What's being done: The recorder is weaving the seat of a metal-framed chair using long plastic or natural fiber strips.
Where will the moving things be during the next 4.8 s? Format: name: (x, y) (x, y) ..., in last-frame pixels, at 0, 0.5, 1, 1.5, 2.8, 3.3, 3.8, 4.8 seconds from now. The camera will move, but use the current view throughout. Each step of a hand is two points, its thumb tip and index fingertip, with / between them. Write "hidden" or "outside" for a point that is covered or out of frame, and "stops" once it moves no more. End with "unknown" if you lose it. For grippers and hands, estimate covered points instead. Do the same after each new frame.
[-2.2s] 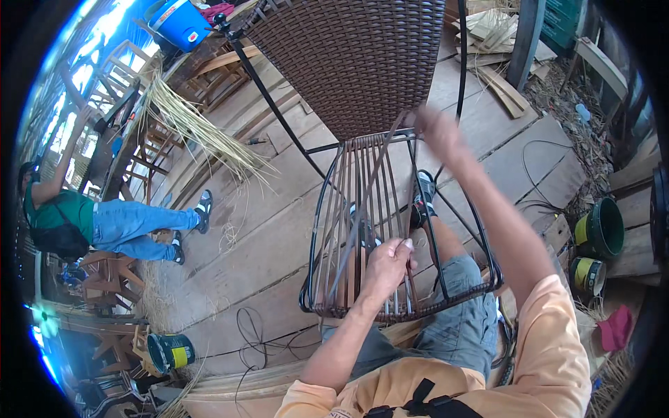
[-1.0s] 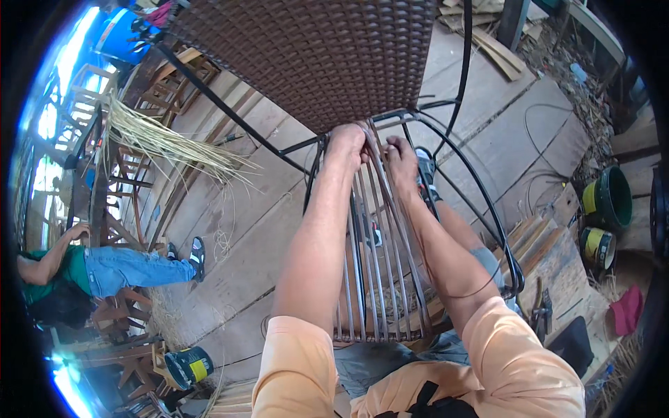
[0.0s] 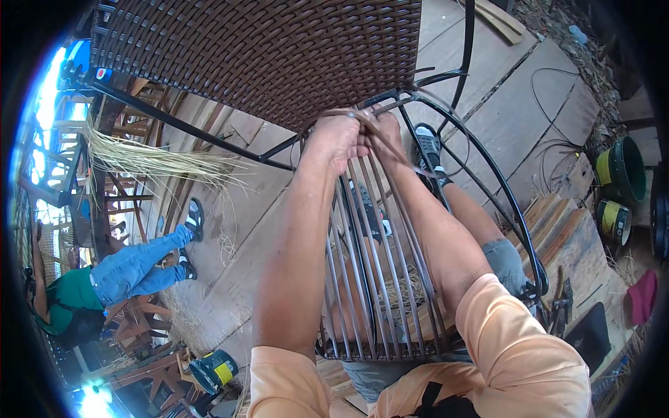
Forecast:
long brown plastic weaving strip: (382, 141) (397, 145) (400, 131) (422, 210) (429, 274) (375, 341) (370, 311) (321, 364)
left hand: (367, 117)/(376, 124) (383, 129)/(377, 144) (378, 120)/(373, 123) (404, 194)/(398, 192) (448, 310)/(442, 319) (329, 412)/(325, 408) (345, 363)/(331, 356) (290, 412)/(290, 408)
right hand: (356, 115)/(361, 122) (379, 116)/(366, 131) (380, 130)/(370, 128) (415, 191)/(409, 204) (423, 201)/(414, 213) (404, 212)/(400, 223) (407, 225)/(404, 237) (391, 233)/(390, 244)

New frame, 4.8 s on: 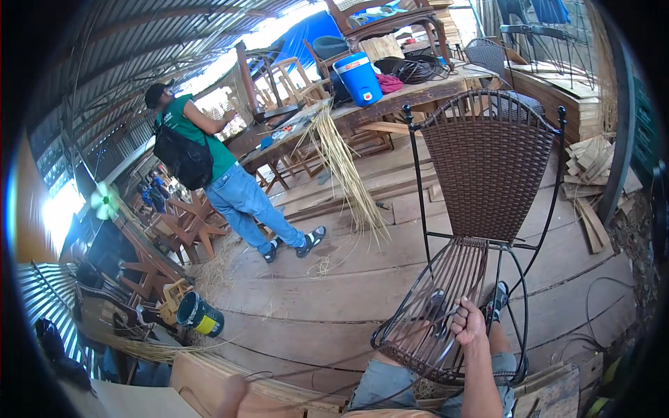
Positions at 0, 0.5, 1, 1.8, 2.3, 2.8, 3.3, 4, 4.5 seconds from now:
long brown plastic weaving strip: (350, 357) (455, 324) (312, 357) (480, 303) (466, 282) (513, 259) (468, 271) (456, 278) (444, 275)
left hand: (256, 382)/(258, 381) (455, 325)/(448, 321) (251, 381)/(251, 382) (485, 294)/(493, 277) (468, 262)/(461, 283) (468, 271)/(461, 289) (460, 256)/(452, 272) (448, 263)/(441, 277) (446, 276)/(444, 278)
right hand: (464, 298)/(461, 302) (465, 298)/(461, 301) (472, 295)/(468, 298) (478, 296)/(475, 300) (503, 265)/(500, 268) (492, 251)/(487, 243) (570, 404)/(566, 408) outside outside

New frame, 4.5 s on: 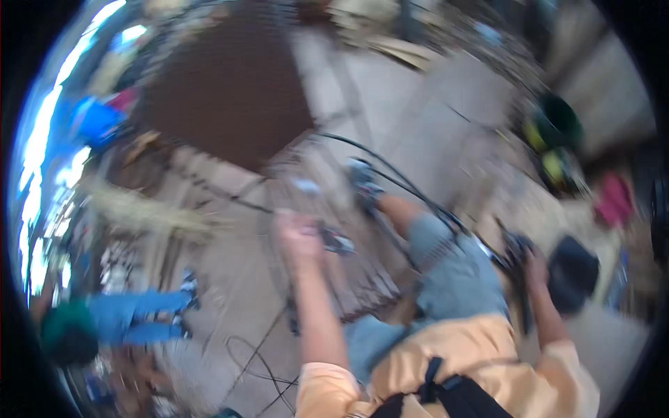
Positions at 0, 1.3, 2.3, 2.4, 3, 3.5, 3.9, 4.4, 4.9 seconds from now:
long brown plastic weaving strip: (298, 214) (281, 230) (298, 221) (300, 222) (318, 221) (316, 208) (319, 214) (333, 211) (316, 214)
small metal cutting tool: (523, 248) (323, 164) (318, 160) (318, 160) (349, 175) hidden hidden hidden hidden
left hand: (300, 214)/(301, 217) (290, 219)/(302, 235) (293, 220)/(305, 239) (293, 221)/(304, 240) (320, 217)/(327, 230) (312, 202)/(320, 216) (311, 205)/(319, 221) (320, 195)/(326, 213) (303, 209)/(311, 227)
right hand: (526, 256)/(526, 247) (332, 161)/(344, 174) (329, 170)/(331, 174) (325, 168)/(329, 175) (361, 173)/(374, 176) (498, 186)/(498, 183) (500, 208)/(498, 199) outside (342, 199)/(344, 205)

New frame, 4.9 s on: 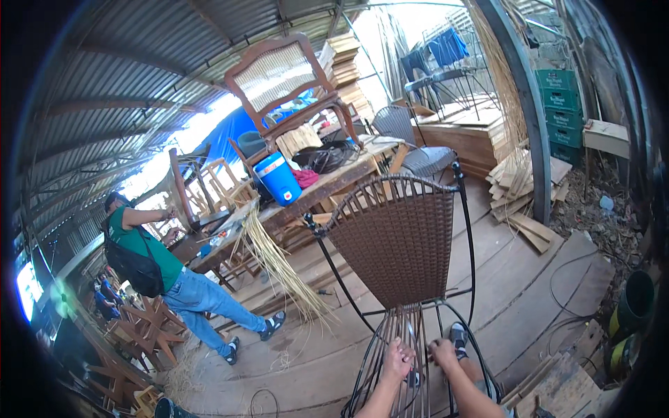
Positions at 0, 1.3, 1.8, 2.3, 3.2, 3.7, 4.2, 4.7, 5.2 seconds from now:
long brown plastic weaving strip: (406, 345) (422, 337) (413, 342) (414, 333) (426, 341) (443, 312) (399, 333) (420, 391) (465, 346)
left hand: (399, 337)/(397, 351) (413, 332)/(415, 341) (410, 336)/(412, 345) (402, 344)/(403, 355) (404, 351)/(403, 367) (407, 342)/(407, 359) (395, 327)/(400, 326) (429, 328)/(425, 315) (433, 328)/(426, 316)
right hand: (429, 343)/(429, 348) (443, 349)/(442, 354) (440, 340)/(437, 343) (432, 323)/(429, 327) (432, 317)/(431, 320) (434, 321)/(435, 329) (416, 301)/(414, 307) (423, 294)/(418, 300) (424, 293)/(420, 299)

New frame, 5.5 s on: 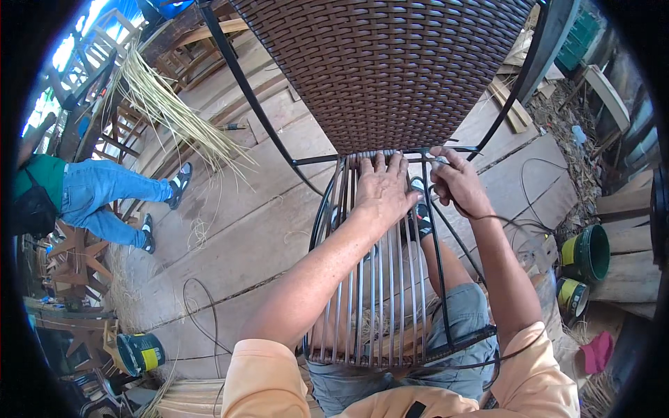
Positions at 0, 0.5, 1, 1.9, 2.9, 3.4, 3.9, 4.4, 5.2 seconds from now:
long brown plastic weaving strip: (502, 219) (487, 245) (434, 280) (396, 235) (398, 244) (404, 210) (435, 263) (392, 330) (406, 273)
left hand: (417, 193)/(402, 157) (418, 189)/(402, 153) (408, 180)/(396, 150) (411, 183)/(404, 153) (397, 175)/(394, 151) (364, 285)/(367, 260) (421, 310)/(442, 319) outside/(336, 406) (306, 322)/(284, 311)
right hand: (438, 165)/(431, 156) (421, 149)/(417, 156) (397, 176)/(387, 170) (399, 162)/(386, 156) (388, 173)/(382, 171) (410, 206)/(400, 220) (443, 248)/(440, 256) (444, 240)/(445, 247) (444, 252)/(440, 259)

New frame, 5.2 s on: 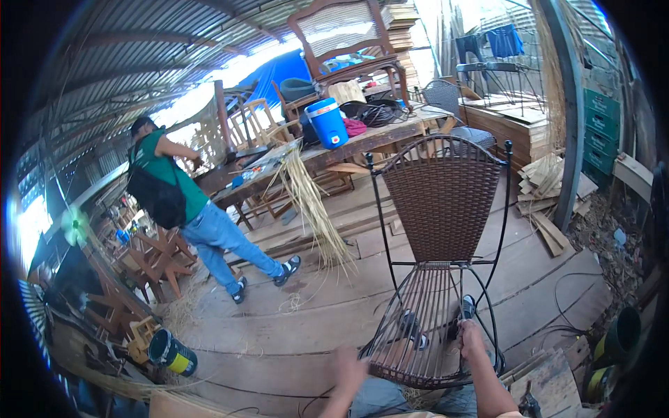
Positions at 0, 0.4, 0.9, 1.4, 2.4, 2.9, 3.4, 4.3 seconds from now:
long brown plastic weaving strip: (439, 334) (460, 341) (457, 340) (432, 340) (416, 309) (419, 316) (443, 344) (438, 348)
left hand: (364, 362)/(351, 352) (424, 351)/(413, 335) (413, 374)/(409, 359) (385, 318)/(383, 315) (394, 331)/(397, 330) (391, 330)/(392, 330) (273, 388)/(272, 389) (353, 356)/(347, 349)
right hand: (464, 322)/(461, 326) (463, 330)/(460, 334) (463, 326)/(460, 329) (470, 328)/(469, 335) (464, 335)/(461, 337) (463, 341)/(460, 344) (456, 337)/(453, 341) (460, 332)/(457, 337)

